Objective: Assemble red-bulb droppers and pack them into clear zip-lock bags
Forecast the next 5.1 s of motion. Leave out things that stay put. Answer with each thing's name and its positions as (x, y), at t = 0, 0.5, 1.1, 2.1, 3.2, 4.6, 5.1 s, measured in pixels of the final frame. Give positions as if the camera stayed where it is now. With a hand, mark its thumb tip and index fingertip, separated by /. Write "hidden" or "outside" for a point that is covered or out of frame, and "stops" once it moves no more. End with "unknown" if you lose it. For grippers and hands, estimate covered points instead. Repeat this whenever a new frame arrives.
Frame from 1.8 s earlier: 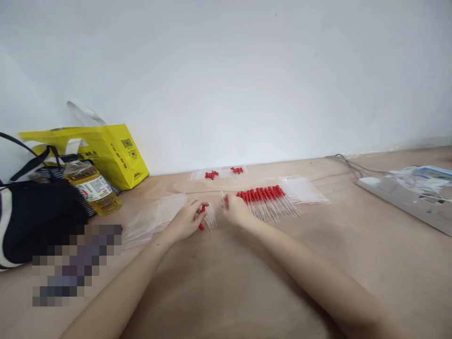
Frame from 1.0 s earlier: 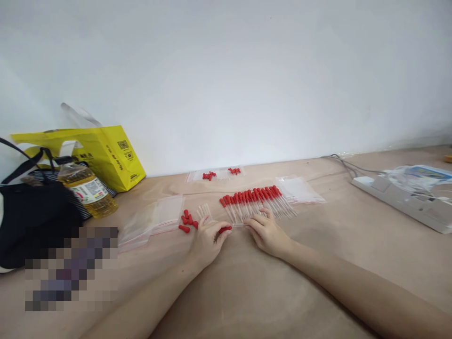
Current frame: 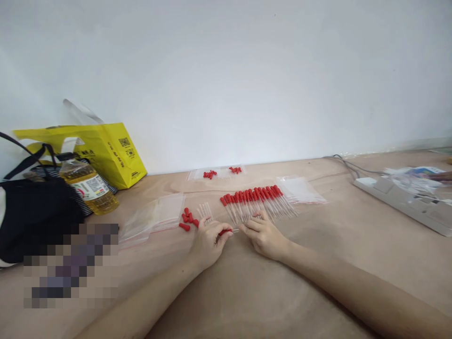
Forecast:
red rubber bulb: (225, 231) (225, 231) (227, 233) (236, 197) hidden hidden hidden
red rubber bulb: hidden hidden hidden hidden (199, 220) (223, 222) (226, 223)
clear dropper tube: hidden hidden hidden hidden (211, 206) (240, 223) (241, 222)
left hand: (230, 232)/(231, 234) (232, 232)/(231, 231) (232, 233)/(232, 235) (190, 210)/(190, 212) (201, 222)/(202, 224) (225, 225)/(223, 222) (227, 227)/(223, 225)
right hand: (249, 231)/(239, 231) (248, 231)/(236, 231) (249, 231)/(237, 232) (235, 205)/(235, 204) (210, 210)/(214, 212) (250, 226)/(243, 225) (249, 224)/(244, 224)

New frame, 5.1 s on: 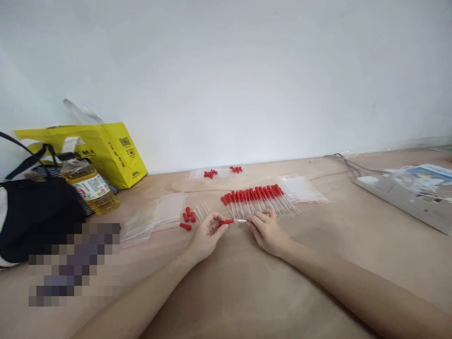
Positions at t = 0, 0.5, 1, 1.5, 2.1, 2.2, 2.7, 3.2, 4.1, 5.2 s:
red rubber bulb: (227, 222) (225, 225) (225, 230) (229, 230) (230, 233) (231, 232) (220, 218) (215, 198) (220, 201) (220, 201)
clear dropper tube: (242, 221) (241, 222) (239, 229) (240, 229) (240, 232) (240, 231) (235, 221) (225, 213) (229, 213) (229, 213)
red rubber bulb: (186, 226) (186, 226) (186, 226) (186, 226) (186, 226) (186, 226) (186, 226) (186, 226) (188, 227) (204, 223)
clear dropper tube: hidden hidden hidden hidden hidden hidden hidden hidden (208, 211) (228, 209)
left hand: (229, 225)/(224, 224) (230, 228)/(233, 221) (231, 231)/(235, 226) (232, 230)/(236, 225) (235, 233)/(234, 236) (235, 233)/(235, 234) (229, 218)/(224, 215) (220, 194)/(217, 192) (191, 221)/(192, 222) (207, 225)/(202, 224)
right hand: (251, 223)/(245, 223) (251, 227)/(241, 224) (252, 231)/(240, 228) (252, 230)/(241, 227) (249, 233)/(239, 231) (249, 231)/(238, 231) (249, 230)/(235, 220) (248, 230)/(238, 220) (239, 225)/(237, 228) (238, 210)/(234, 212)

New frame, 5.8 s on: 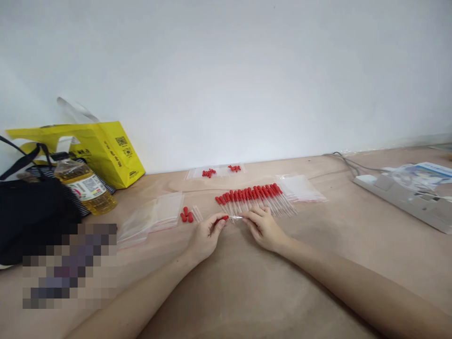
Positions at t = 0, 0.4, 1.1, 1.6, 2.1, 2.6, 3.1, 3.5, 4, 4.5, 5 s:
red rubber bulb: (222, 219) (223, 223) (227, 230) (226, 229) (225, 230) (219, 221) (208, 199) (209, 199) (213, 201) stops
clear dropper tube: (239, 218) (238, 222) (238, 229) (238, 227) (238, 227) (235, 224) (215, 217) (219, 213) (223, 214) stops
left hand: (224, 222)/(229, 218) (228, 224)/(231, 222) (231, 232)/(234, 232) (232, 229)/(234, 229) (233, 230)/(233, 231) (226, 220)/(226, 218) (216, 194)/(213, 194) (215, 199)/(211, 196) (204, 223)/(205, 211) (220, 222)/(225, 214) (194, 208)/(202, 204)
right hand: (248, 221)/(238, 217) (246, 225)/(239, 222) (252, 231)/(240, 229) (250, 228)/(235, 225) (244, 228)/(237, 230) (240, 228)/(233, 222) (251, 223)/(242, 214) (251, 226)/(246, 225) (250, 227)/(245, 227) (250, 228)/(245, 227) (220, 236)/(230, 232)

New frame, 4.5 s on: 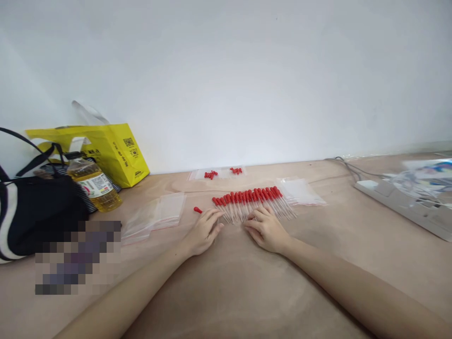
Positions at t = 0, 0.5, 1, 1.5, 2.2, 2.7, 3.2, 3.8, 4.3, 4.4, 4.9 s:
red rubber bulb: (198, 210) (202, 204) (201, 198) (221, 225) (221, 227) (223, 231) (222, 233) (219, 234) (217, 229) (220, 224) (222, 199)
clear dropper tube: hidden (220, 224) (233, 212) (240, 218) (234, 227) (233, 230) (234, 232) (233, 231) (232, 229) (236, 225) hidden
left hand: (220, 222)/(225, 214) (195, 208)/(203, 204) (202, 200)/(205, 199) (221, 228)/(226, 224) (223, 229)/(226, 228) (225, 232)/(226, 234) (226, 232)/(227, 236) (227, 233)/(226, 237) (219, 227)/(220, 226) (211, 219)/(214, 215) (205, 215)/(204, 214)
right hand: (249, 229)/(244, 228) (220, 235)/(229, 232) (235, 222)/(235, 223) (255, 224)/(240, 217) (245, 231)/(234, 228) (248, 231)/(236, 231) (248, 233)/(234, 230) (245, 232)/(230, 231) (240, 231)/(234, 229) (242, 226)/(238, 226) (226, 207)/(226, 207)

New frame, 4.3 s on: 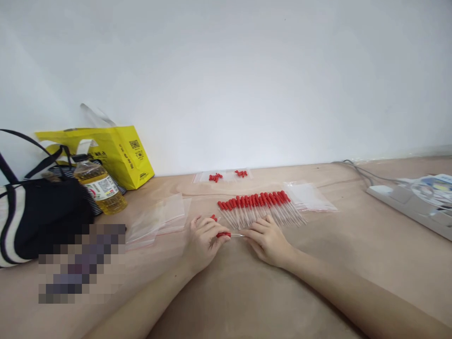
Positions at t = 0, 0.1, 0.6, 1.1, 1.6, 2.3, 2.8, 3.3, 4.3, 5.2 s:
red rubber bulb: (224, 234) (227, 229) (228, 203) hidden hidden hidden hidden hidden hidden hidden
red rubber bulb: (212, 220) (212, 220) (212, 220) (211, 220) (209, 217) (223, 222) (222, 226) (226, 230) (233, 237) (234, 235)
clear dropper tube: hidden hidden hidden hidden (223, 217) (249, 218) (244, 227) (242, 228) (241, 236) (242, 233)
left hand: (226, 233)/(227, 231) (218, 224)/(220, 219) (211, 219)/(209, 218) (220, 222)/(220, 215) (215, 215)/(216, 215) (222, 222)/(222, 222) (226, 226)/(229, 222) (229, 230)/(232, 223) (233, 238)/(236, 239) (232, 237)/(238, 230)
right hand: (248, 237)/(241, 235) (250, 232)/(245, 231) (233, 211)/(232, 211) (226, 214)/(228, 214) (227, 219)/(230, 218) (260, 225)/(250, 221) (253, 231)/(250, 232) (249, 233)/(242, 229) (254, 237)/(243, 236) (250, 233)/(243, 233)

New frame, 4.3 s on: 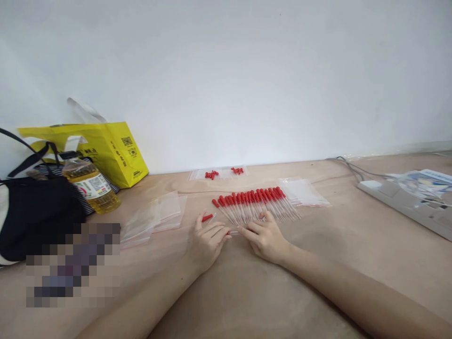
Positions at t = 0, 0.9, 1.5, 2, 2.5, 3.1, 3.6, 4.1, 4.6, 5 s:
red rubber bulb: (228, 233) (228, 230) (229, 233) (227, 229) (229, 233) (228, 201) (232, 199) hidden hidden hidden
clear dropper tube: (237, 232) (238, 229) (237, 232) (237, 228) (238, 233) (233, 212) hidden hidden hidden hidden
red rubber bulb: (207, 218) (207, 218) (207, 218) (207, 218) (207, 218) (207, 218) (207, 218) (207, 218) (202, 214) (220, 220)
clear dropper tube: hidden hidden hidden hidden hidden hidden hidden hidden (214, 220) (244, 214)
left hand: (229, 234)/(232, 235) (228, 233)/(234, 226) (232, 233)/(234, 235) (230, 229)/(231, 231) (231, 233)/(233, 235) (213, 224)/(209, 208) (211, 222)/(210, 214) (204, 216)/(207, 213) (203, 217)/(204, 216) (215, 223)/(224, 220)
right hand: (249, 233)/(239, 232) (246, 229)/(238, 230) (245, 232)/(238, 234) (241, 229)/(238, 228) (245, 232)/(240, 233) (229, 211)/(228, 205) (232, 207)/(234, 201) (202, 236)/(205, 228) (222, 226)/(220, 220) (255, 219)/(244, 216)

